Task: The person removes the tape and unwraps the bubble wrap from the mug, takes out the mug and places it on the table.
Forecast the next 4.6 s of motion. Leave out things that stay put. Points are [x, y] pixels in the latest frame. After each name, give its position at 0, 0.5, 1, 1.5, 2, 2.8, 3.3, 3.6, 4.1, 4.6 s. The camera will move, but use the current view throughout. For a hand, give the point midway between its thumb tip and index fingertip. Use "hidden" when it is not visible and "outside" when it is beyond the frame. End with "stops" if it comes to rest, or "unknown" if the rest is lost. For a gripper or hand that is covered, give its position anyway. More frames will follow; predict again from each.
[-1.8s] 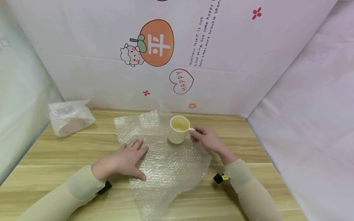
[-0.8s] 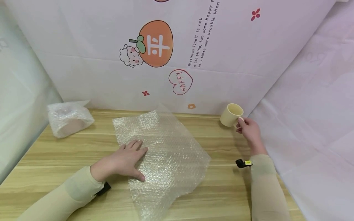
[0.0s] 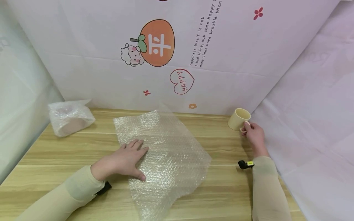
clear bubble wrap sheet: [161, 161] [161, 161] [161, 161] [162, 162] [165, 165] [193, 163] [210, 160] [214, 160] [214, 163] [216, 159]
right hand: [248, 124] [251, 119] [202, 125] [191, 141] [199, 153] [228, 160] [242, 157] [246, 157] [242, 136] [202, 118]

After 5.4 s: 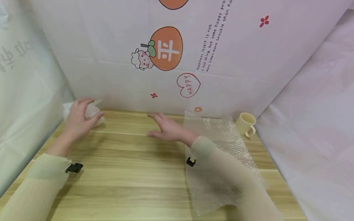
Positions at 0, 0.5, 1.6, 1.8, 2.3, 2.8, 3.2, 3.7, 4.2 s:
clear bubble wrap sheet: [90, 113] [90, 113] [85, 117] [86, 118] [93, 120] [110, 123] [126, 127] [143, 131] [153, 135]
pink mug: [83, 120] [83, 120] [84, 120] [85, 120] [92, 122] [109, 125] [125, 128] [142, 132] [152, 136]
left hand: [102, 107] [75, 103] [71, 107] [72, 108] [79, 109] [100, 112] [119, 115] [139, 119] [149, 123]
right hand: [151, 124] [135, 130] [130, 132] [130, 133] unknown

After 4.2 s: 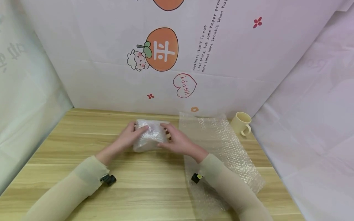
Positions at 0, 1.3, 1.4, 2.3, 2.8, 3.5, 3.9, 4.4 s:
left hand: [146, 124] [155, 131] [155, 131] [156, 134] stops
right hand: [162, 134] [171, 143] [171, 144] [165, 145] [165, 145] [166, 147] stops

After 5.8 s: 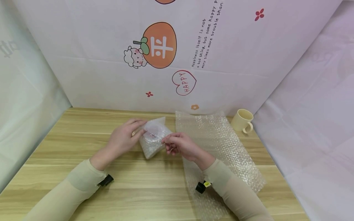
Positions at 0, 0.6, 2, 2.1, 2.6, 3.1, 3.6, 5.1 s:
clear bubble wrap sheet: [154, 137] [153, 137] [144, 133] [144, 133] [144, 134] [147, 134] [149, 133] [156, 134]
left hand: [150, 126] [147, 121] [128, 117] [128, 119] [127, 116] [149, 137] [150, 139] [150, 140]
right hand: [166, 143] [171, 136] [167, 139] [166, 140] [165, 142] [163, 142] [163, 143] [183, 128]

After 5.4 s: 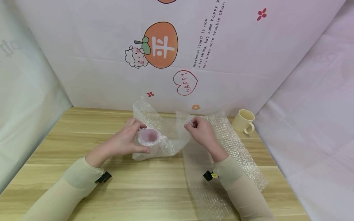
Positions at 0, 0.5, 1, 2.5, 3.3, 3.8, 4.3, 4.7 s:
clear bubble wrap sheet: [158, 134] [159, 135] [158, 135] [158, 129] [157, 131] [156, 132] [151, 134] [150, 135]
left hand: [151, 140] [151, 140] [151, 140] [153, 143] [144, 142] [131, 136] [113, 124] [110, 140]
right hand: [192, 126] [200, 126] [204, 135] [162, 143] stops

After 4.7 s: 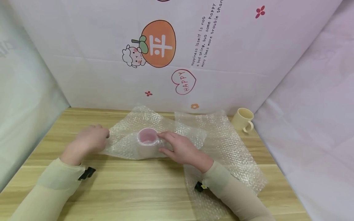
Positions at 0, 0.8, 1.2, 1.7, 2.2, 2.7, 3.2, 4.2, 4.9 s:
clear bubble wrap sheet: [149, 134] [149, 134] [148, 135] [148, 134] [147, 134] [147, 134] [147, 135] [147, 141] [147, 149]
left hand: [109, 140] [126, 140] [135, 139] [138, 131] [144, 131] [145, 131] [145, 131] [138, 133] [138, 161]
right hand: [161, 143] [161, 143] [162, 141] [162, 141] [162, 142] [162, 143] [161, 145] [162, 153] [167, 183]

